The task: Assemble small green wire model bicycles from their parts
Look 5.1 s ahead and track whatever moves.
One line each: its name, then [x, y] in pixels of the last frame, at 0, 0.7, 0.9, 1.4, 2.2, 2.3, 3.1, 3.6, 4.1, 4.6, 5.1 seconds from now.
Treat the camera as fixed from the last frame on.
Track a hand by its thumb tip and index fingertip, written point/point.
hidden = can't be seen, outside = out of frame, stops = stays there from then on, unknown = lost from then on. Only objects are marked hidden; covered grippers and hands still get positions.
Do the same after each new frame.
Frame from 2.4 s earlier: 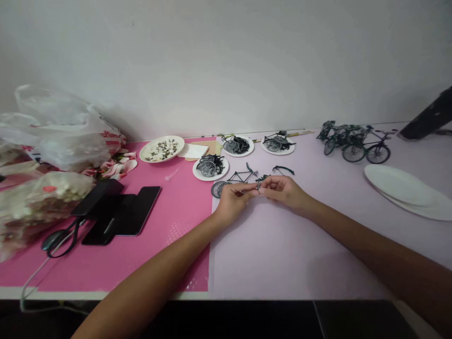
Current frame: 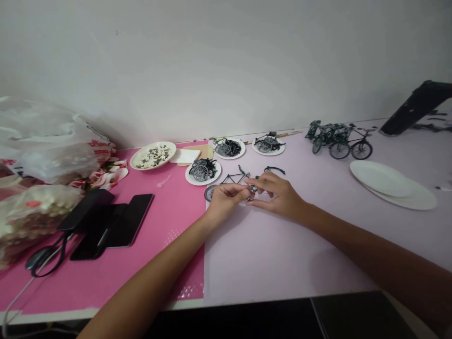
small metal bicycle crank piece: [251, 192] [249, 196] [249, 196] [238, 190] [237, 190] [238, 191] [238, 188] [240, 190] [241, 192] [246, 196] [245, 196]
left hand: [253, 193]/[251, 194] [254, 194]/[251, 198] [256, 200]/[249, 201] [242, 186]/[237, 187] [241, 184]/[237, 187] [241, 184]/[237, 187] [240, 182]/[237, 186] [243, 185]/[240, 188] [244, 187]/[241, 190] [252, 193]/[246, 193] [251, 195]/[246, 194]
right hand: [248, 203]/[241, 183] [247, 206]/[240, 185] [247, 207]/[239, 183] [260, 179]/[257, 183] [258, 187]/[258, 190] [260, 183]/[260, 188] [257, 186]/[256, 189] [258, 186]/[256, 190] [259, 185]/[258, 191] [260, 181]/[257, 183] [261, 179]/[261, 182]

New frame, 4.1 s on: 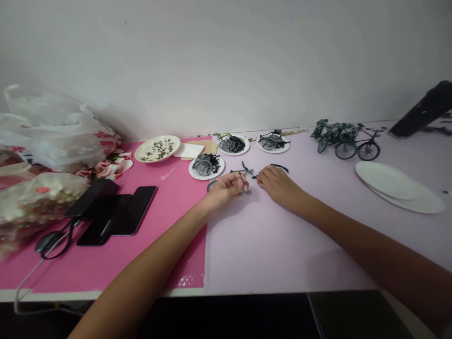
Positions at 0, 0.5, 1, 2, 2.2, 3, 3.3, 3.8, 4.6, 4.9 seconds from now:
left hand: [248, 182]/[244, 185] [255, 189]/[249, 189] [254, 190]/[248, 190] [254, 187]/[249, 191] [253, 186]/[249, 191] [252, 186]/[249, 188] [251, 186]/[249, 188] [253, 186]/[250, 189] [254, 188]/[249, 193] [254, 191]/[248, 193]
right hand: [262, 182]/[260, 188] [263, 177]/[260, 180] [264, 176]/[264, 179] [263, 184]/[262, 186] [263, 182]/[262, 185] [258, 183]/[261, 185] [254, 187]/[258, 190] [254, 186]/[257, 187] [252, 190]/[256, 192] [253, 187]/[257, 192]

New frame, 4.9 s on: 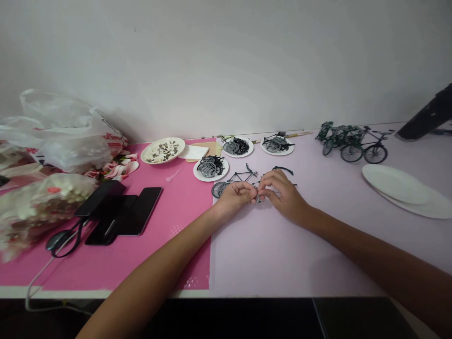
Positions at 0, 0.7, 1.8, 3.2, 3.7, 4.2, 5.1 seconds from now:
small metal bicycle crank piece: [256, 195] [256, 194] [256, 191] [258, 191] [256, 190] [254, 189] [250, 187]
mini screwdriver: hidden hidden hidden [290, 170] [288, 172] [294, 162] [270, 179]
left hand: [259, 193]/[253, 195] [258, 190]/[253, 195] [259, 192]/[258, 191] [259, 187]/[261, 190] [258, 188]/[257, 189] [257, 186]/[253, 187] [254, 181]/[248, 183]
right hand: [259, 190]/[262, 195] [259, 190]/[261, 195] [257, 191]/[260, 180] [284, 174]/[288, 178] [284, 175]/[286, 180] [285, 160]/[280, 162] [269, 178]/[264, 178]

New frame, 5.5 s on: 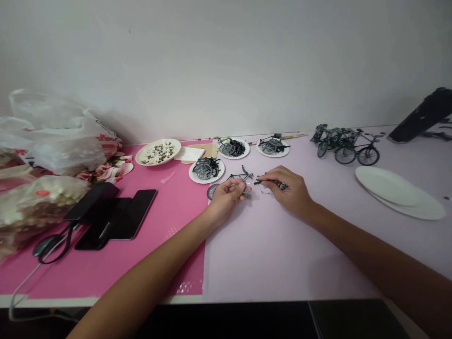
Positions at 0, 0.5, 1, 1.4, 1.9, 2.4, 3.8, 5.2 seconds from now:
mini screwdriver: [263, 181] [261, 182] [262, 182] [262, 182] [261, 185] [259, 187] [258, 189] [256, 190]
right hand: [263, 182]/[259, 182] [264, 182]/[260, 184] [264, 182]/[260, 185] [261, 183]/[260, 184] [259, 184]/[260, 186] [261, 182]/[267, 196] [259, 183]/[269, 196] [257, 187]/[263, 191]

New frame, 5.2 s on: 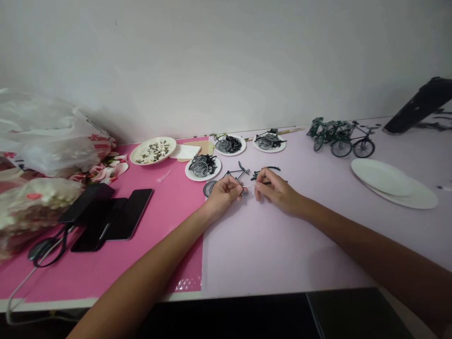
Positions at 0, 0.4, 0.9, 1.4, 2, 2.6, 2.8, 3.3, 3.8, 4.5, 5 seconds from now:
right hand: [254, 183]/[259, 187] [253, 181]/[262, 187] [253, 182]/[259, 185] [252, 182]/[258, 187] [253, 180]/[262, 194] [254, 181]/[259, 187] [254, 185]/[257, 187] [253, 182]/[264, 191] [253, 185]/[257, 190] [251, 185]/[255, 203] [251, 178]/[256, 197]

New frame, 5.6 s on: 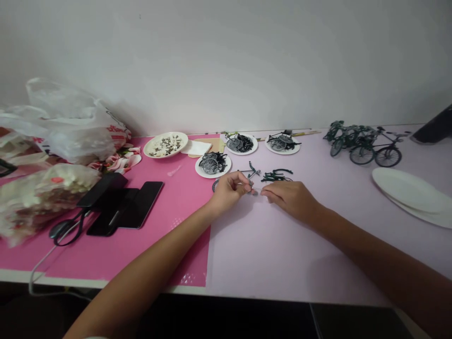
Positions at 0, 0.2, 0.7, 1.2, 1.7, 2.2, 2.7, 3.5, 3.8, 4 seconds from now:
mini screwdriver: [260, 191] [261, 189] [261, 186] [265, 190] [262, 190] [261, 189] [261, 191] [258, 188] [259, 185] [260, 181]
left hand: [259, 187]/[247, 187] [255, 182]/[245, 187] [249, 182]/[251, 186] [260, 191]/[253, 191] [256, 190]/[251, 190] [255, 188]/[244, 191] [257, 188]/[246, 190] [255, 183]/[250, 186] stops
right hand: [262, 192]/[266, 202] [263, 187]/[265, 207] [265, 179]/[272, 202] [265, 185]/[270, 202] [263, 189]/[264, 200] [262, 193]/[256, 191] [261, 191]/[262, 204] [259, 183]/[258, 199] [261, 182]/[257, 195] [262, 180]/[259, 192]

